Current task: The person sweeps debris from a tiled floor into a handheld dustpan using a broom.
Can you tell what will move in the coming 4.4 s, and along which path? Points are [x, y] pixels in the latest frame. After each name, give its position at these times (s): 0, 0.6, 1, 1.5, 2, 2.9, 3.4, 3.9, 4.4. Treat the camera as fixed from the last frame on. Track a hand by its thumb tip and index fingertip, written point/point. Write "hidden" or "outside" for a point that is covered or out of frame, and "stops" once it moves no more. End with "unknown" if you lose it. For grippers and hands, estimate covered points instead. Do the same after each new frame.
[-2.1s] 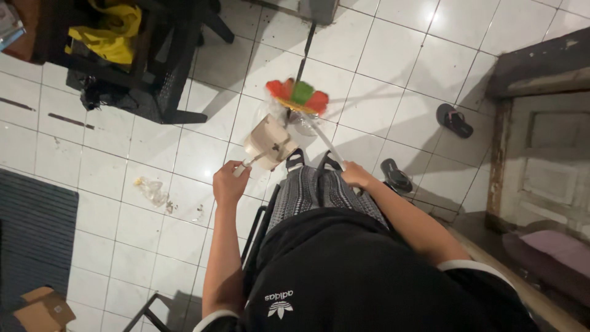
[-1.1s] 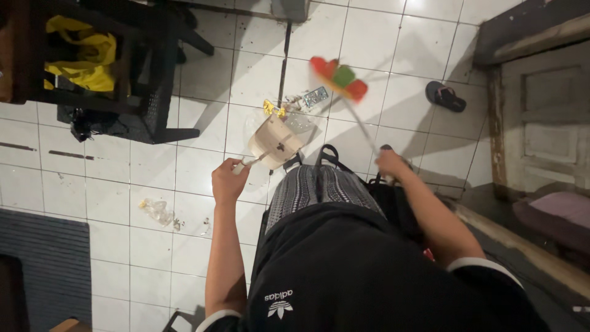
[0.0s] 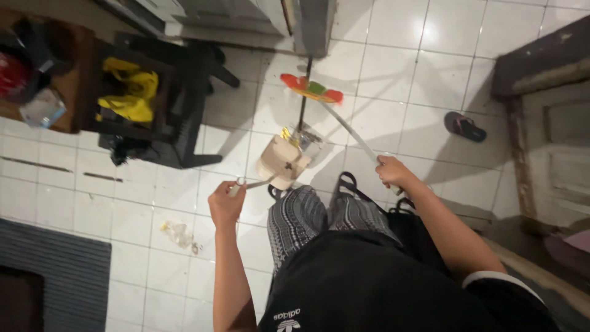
broom with red and green bristles: [334, 114] [280, 93] [262, 120] [257, 117] [262, 103] [235, 126] [208, 127] [217, 165] [242, 155]
beige long-handled dustpan: [282, 162] [222, 143] [194, 137] [196, 140] [206, 152] [186, 172] [164, 171] [167, 190] [169, 193]
crumpled clear plastic bag: [293, 163] [268, 165] stops
left hand: [243, 184]/[236, 184] [179, 162]/[175, 155] [156, 147]/[154, 140] [160, 157]/[156, 150] [165, 176]/[158, 173] [152, 192]/[150, 183] [130, 194]/[131, 185] [133, 197]/[136, 188] [131, 189]/[133, 179]
right hand: [378, 168]/[378, 169] [288, 147]/[290, 148] [273, 178]/[278, 176] [287, 177]/[289, 172] [279, 153]/[281, 152] [266, 188]/[267, 180] [224, 172]/[228, 172] [242, 217]/[245, 212] [260, 228]/[264, 214]

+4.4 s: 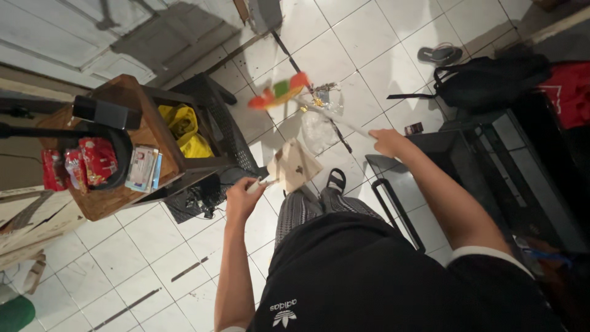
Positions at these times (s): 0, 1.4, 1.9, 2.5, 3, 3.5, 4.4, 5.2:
broom with red and green bristles: [312, 107] [352, 82] [355, 111] [367, 135] [403, 116] [356, 133] [321, 125] [310, 178]
beige long-handled dustpan: [294, 166] [303, 157] [306, 146] [317, 142] [332, 137] [327, 141] [307, 160] [289, 210]
gold foil wrapper: [313, 103] [313, 103] [313, 103] [323, 123] [324, 114] [322, 121] [317, 132] hidden
silver printed wrapper: [323, 96] [323, 96] [323, 96] [335, 130] [355, 126] [352, 129] [331, 140] hidden
crumpled clear plastic bag: [318, 132] [318, 132] [318, 132] [327, 166] hidden hidden hidden hidden
clear plastic cup: [336, 101] [336, 101] hidden hidden hidden hidden hidden [339, 178]
left hand: [264, 186]/[256, 181] [271, 178]/[263, 175] [274, 171]/[266, 166] [285, 155]/[276, 151] [297, 152]/[287, 145] [300, 161]/[289, 156] [267, 176]/[261, 169] [240, 203]/[237, 195]
right hand: [380, 146]/[370, 138] [395, 128]/[397, 130] [377, 164]/[380, 165] [411, 185]/[405, 183] [418, 170]/[416, 172] [394, 185]/[395, 181] [345, 158]/[350, 166] [319, 229]/[321, 224]

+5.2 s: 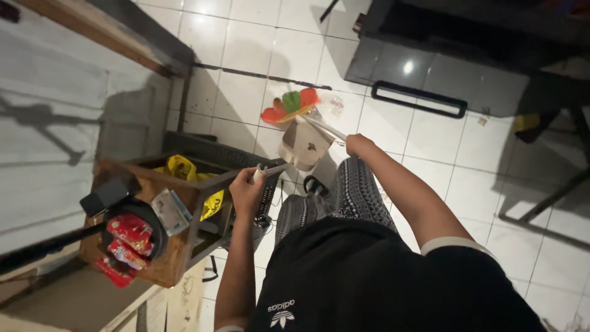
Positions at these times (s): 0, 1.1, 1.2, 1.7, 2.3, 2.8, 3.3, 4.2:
broom with red and green bristles: [309, 120] [352, 175] [354, 179] [362, 198] [305, 171] [340, 194] [367, 219] [372, 165]
beige long-handled dustpan: [305, 144] [328, 211] [329, 220] [318, 245] [297, 236] [300, 236] [322, 242] [327, 210]
gold foil wrapper: hidden hidden hidden [342, 195] [335, 184] [346, 187] [355, 190] [353, 171]
silver printed wrapper: hidden hidden hidden [359, 197] [350, 185] [355, 181] [368, 194] [366, 178]
clear plastic cup: [336, 106] [372, 139] [372, 139] [372, 139] [372, 139] [372, 139] [372, 139] [364, 167]
left hand: [263, 172]/[257, 170] [293, 236]/[287, 228] [293, 242]/[287, 235] [286, 257]/[280, 249] [273, 255]/[269, 248] [276, 248]/[271, 240] [290, 242]/[285, 234] [299, 223]/[293, 212]
right hand: [353, 151]/[352, 147] [394, 222]/[392, 218] [398, 229]/[396, 224] [411, 254]/[405, 240] [346, 208]/[342, 205] [388, 240]/[383, 233] [412, 279]/[408, 261] [393, 212]/[393, 214]

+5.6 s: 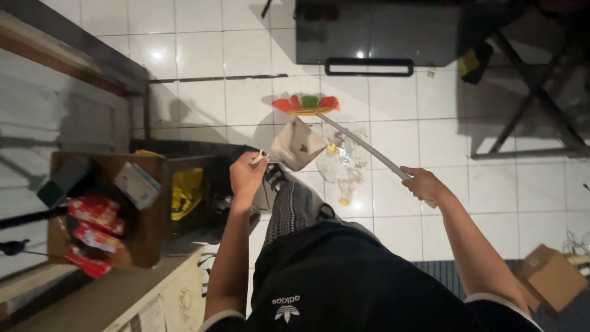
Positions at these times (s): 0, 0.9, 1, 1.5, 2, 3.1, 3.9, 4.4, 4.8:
broom with red and green bristles: [339, 128] [252, 53] [248, 50] [241, 57] [265, 74] [252, 46] [270, 80] [304, 100] [339, 122]
beige long-handled dustpan: [298, 145] [205, 73] [202, 71] [204, 74] [217, 80] [202, 66] [210, 76] [253, 87] [289, 104]
left hand: [266, 157]/[260, 153] [190, 91]/[183, 94] [187, 89]/[179, 91] [186, 91]/[180, 94] [195, 97]/[188, 98] [191, 84]/[182, 87] [200, 96]/[191, 97] [226, 100]/[221, 98] [267, 113]/[262, 109]
right hand: [404, 182]/[401, 169] [304, 86]/[302, 86] [296, 78]/[295, 79] [289, 80]/[290, 82] [315, 101]/[315, 101] [300, 72]/[301, 74] [317, 109]/[317, 110] [340, 138]/[342, 136] [375, 162]/[374, 161]

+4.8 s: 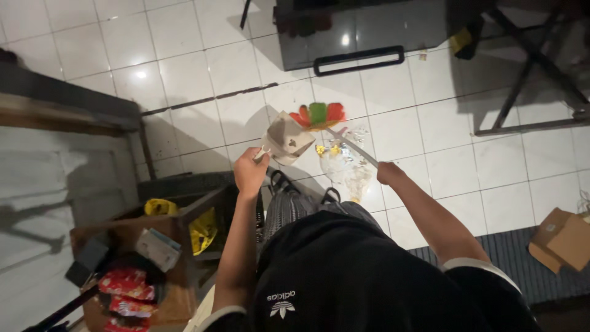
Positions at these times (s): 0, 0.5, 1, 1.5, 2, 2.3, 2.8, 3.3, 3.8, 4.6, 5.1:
broom with red and green bristles: [337, 136] [369, 157] [374, 152] [303, 113] [257, 76] [264, 85] [305, 112] [355, 153] [337, 131] [255, 77] [245, 18]
beige long-handled dustpan: [287, 139] [320, 158] [317, 161] [260, 130] [215, 100] [214, 98] [254, 117] [307, 154] [297, 155] [211, 88] [209, 40]
left hand: [267, 153]/[261, 149] [300, 167]/[293, 162] [283, 170]/[276, 166] [231, 146]/[223, 143] [197, 122]/[190, 121] [198, 129]/[188, 130] [229, 144]/[221, 141] [274, 177]/[264, 174] [255, 175]/[245, 172] [183, 107]/[176, 105] [178, 60]/[173, 65]
right hand: [379, 171]/[379, 169] [419, 203]/[415, 200] [434, 210]/[428, 198] [359, 155]/[355, 150] [300, 107]/[297, 106] [309, 117]/[309, 115] [352, 140]/[349, 130] [411, 184]/[405, 183] [400, 176]/[397, 163] [313, 128]/[311, 121] [291, 67]/[291, 66]

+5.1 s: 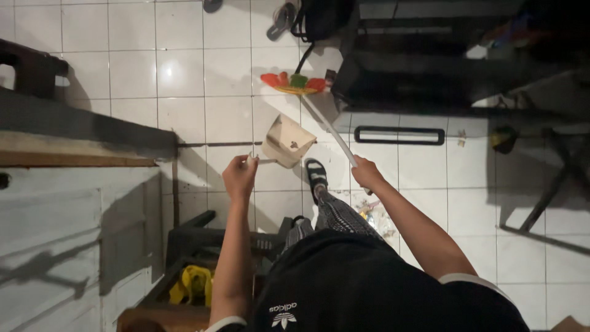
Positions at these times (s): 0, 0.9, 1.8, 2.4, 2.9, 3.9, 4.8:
broom with red and green bristles: [318, 113] [324, 85] [300, 110] [300, 149] [321, 186] [311, 170] [345, 207]
beige long-handled dustpan: [288, 141] [285, 96] [265, 146] [269, 185] [286, 222] [284, 219] [304, 216]
small dark cigarette pack: [330, 77] hidden [291, 121] [302, 152] [311, 180] [319, 191] hidden
left hand: [255, 158]/[247, 158] [259, 114]/[251, 115] [245, 157]/[237, 159] [249, 200]/[241, 199] [260, 225]/[251, 222] [259, 231]/[249, 225] [278, 231]/[272, 223]
right hand: [354, 168]/[353, 164] [362, 126]/[359, 128] [341, 137]/[338, 139] [342, 179]/[341, 181] [365, 211]/[364, 211] [355, 203]/[349, 198] [389, 247]/[385, 241]

